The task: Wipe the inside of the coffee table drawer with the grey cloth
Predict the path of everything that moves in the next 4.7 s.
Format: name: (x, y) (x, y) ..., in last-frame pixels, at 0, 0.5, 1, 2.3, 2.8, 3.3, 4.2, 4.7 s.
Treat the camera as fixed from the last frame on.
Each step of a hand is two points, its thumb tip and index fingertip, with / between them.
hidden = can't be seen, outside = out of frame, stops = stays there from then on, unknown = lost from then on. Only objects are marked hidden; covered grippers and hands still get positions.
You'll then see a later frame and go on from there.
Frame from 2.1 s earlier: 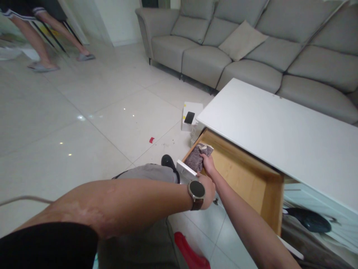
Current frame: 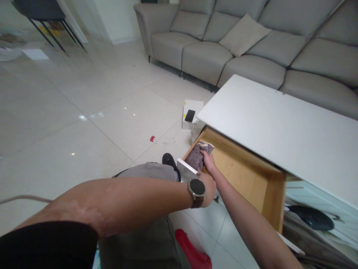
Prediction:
grey patterned cloth: (197, 155) (198, 155) (198, 155) (206, 144) (197, 156) (214, 155) (218, 147) (213, 139)
right hand: (201, 151)/(199, 149) (201, 151)/(199, 149) (201, 150)/(200, 150) (209, 140)/(208, 138) (201, 154)/(200, 151) (216, 170)/(212, 160) (224, 154)/(216, 148) (211, 142)/(208, 141)

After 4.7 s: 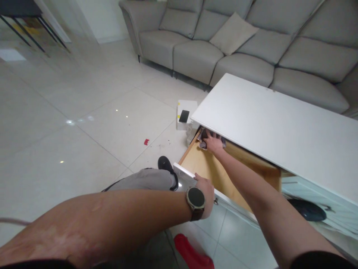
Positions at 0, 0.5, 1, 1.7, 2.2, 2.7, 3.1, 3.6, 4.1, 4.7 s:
grey patterned cloth: (209, 139) (236, 156) (240, 157) (214, 144) (260, 169) (255, 177) (258, 184) (268, 184) (270, 192) hidden
right hand: (207, 143)/(204, 142) (242, 164)/(236, 158) (243, 165)/(237, 159) (215, 149)/(214, 148) (259, 172)/(264, 173) (260, 184)/(259, 181) (256, 192)/(259, 188) (281, 194)/(277, 191) (270, 208)/(269, 194) unknown

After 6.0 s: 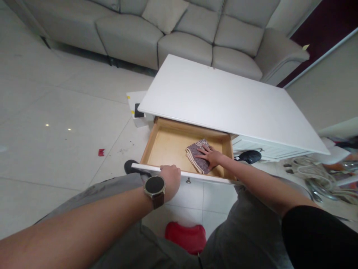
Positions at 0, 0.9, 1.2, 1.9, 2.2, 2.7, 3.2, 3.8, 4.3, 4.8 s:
grey patterned cloth: (200, 155) (173, 141) (204, 147) (213, 163) (211, 161) (187, 156) (163, 151) (167, 139) (189, 144) (214, 150)
right hand: (210, 171)/(196, 157) (167, 153)/(168, 134) (201, 158)/(198, 140) (213, 178)/(207, 158) (213, 176)/(204, 156) (186, 173)/(180, 151) (158, 167)/(154, 147) (162, 151)/(160, 133) (188, 158)/(182, 136) (214, 164)/(208, 142)

